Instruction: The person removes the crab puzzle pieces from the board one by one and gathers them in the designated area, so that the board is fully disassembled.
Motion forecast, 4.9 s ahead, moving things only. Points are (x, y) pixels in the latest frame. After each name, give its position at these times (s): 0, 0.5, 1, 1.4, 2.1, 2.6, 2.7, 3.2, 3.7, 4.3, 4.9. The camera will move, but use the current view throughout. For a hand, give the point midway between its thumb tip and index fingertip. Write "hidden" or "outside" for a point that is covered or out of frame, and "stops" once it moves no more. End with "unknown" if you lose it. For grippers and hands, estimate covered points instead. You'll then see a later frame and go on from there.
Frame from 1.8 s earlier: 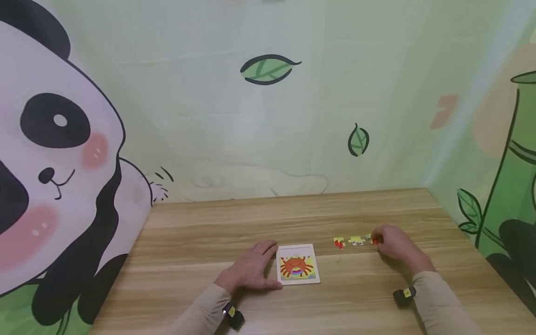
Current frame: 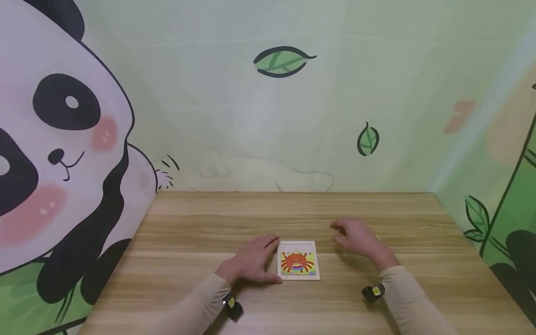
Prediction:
right hand: (325, 227) (316, 230) (303, 233) (295, 237) (285, 247) (283, 248) stops

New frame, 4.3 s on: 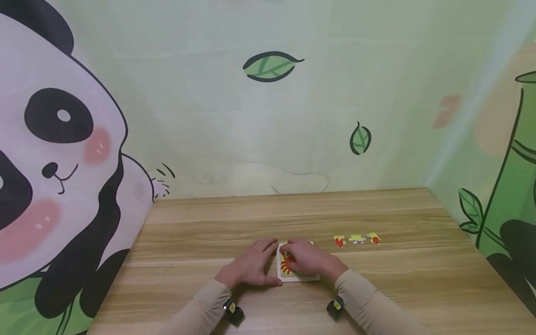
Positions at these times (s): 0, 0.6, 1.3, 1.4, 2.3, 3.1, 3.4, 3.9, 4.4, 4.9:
puzzle piece with red crab legs: (286, 261) (286, 260) (286, 258) (287, 257) (292, 251) (308, 243) (314, 242) (326, 241) (334, 244) (341, 249)
right hand: (279, 252) (279, 251) (281, 251) (281, 250) (284, 245) (299, 239) (306, 237) (316, 237) (324, 240) (330, 244)

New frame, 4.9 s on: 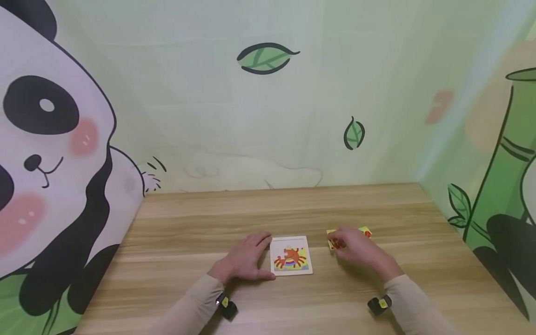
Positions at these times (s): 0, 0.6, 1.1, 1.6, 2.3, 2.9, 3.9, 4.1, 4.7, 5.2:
puzzle piece with red crab legs: (334, 244) (339, 250) (338, 250) (337, 251) hidden hidden (342, 251) stops
right hand: (324, 239) (328, 244) (333, 248) (329, 248) (300, 236) (288, 240) (282, 244) stops

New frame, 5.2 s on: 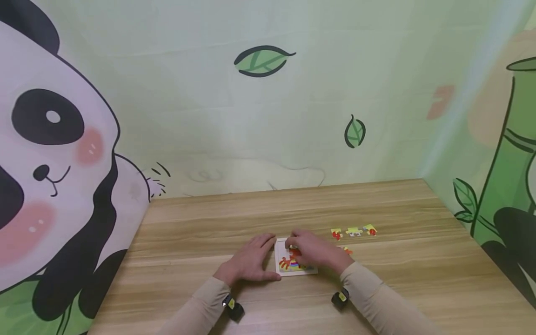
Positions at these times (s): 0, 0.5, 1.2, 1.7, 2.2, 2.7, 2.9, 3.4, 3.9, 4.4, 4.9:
puzzle piece with orange crab body: (295, 253) (295, 252) (295, 252) (296, 252) (297, 251) (297, 249) (298, 247) (305, 241) (319, 237) (337, 239) (351, 242)
right hand: (285, 246) (286, 247) (286, 247) (286, 248) (287, 248) (287, 245) (287, 243) (295, 238) (308, 234) (326, 235) (339, 238)

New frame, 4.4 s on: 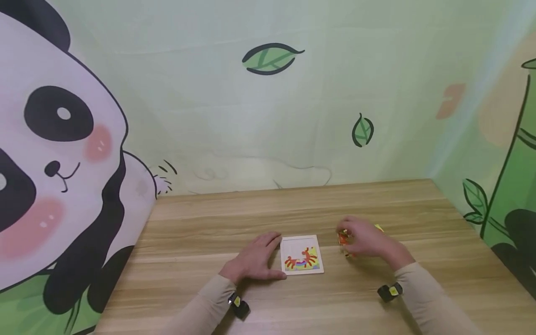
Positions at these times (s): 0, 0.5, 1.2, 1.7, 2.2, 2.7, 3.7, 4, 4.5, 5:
puzzle piece with orange crab body: (343, 238) (357, 242) (364, 248) stops
right hand: (332, 234) (345, 237) (352, 244) (351, 245) (350, 247) (351, 247) (348, 244) (336, 238) (323, 235) (310, 235)

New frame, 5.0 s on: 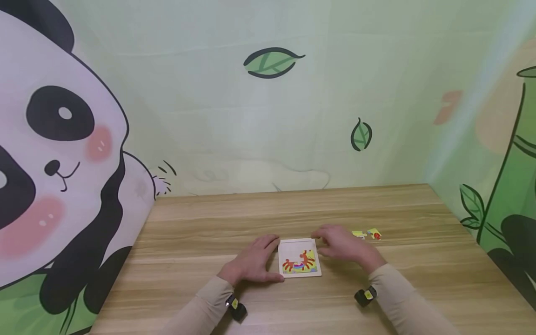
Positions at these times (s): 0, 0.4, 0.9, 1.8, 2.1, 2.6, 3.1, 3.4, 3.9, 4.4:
right hand: (308, 238) (301, 241) (299, 245) stops

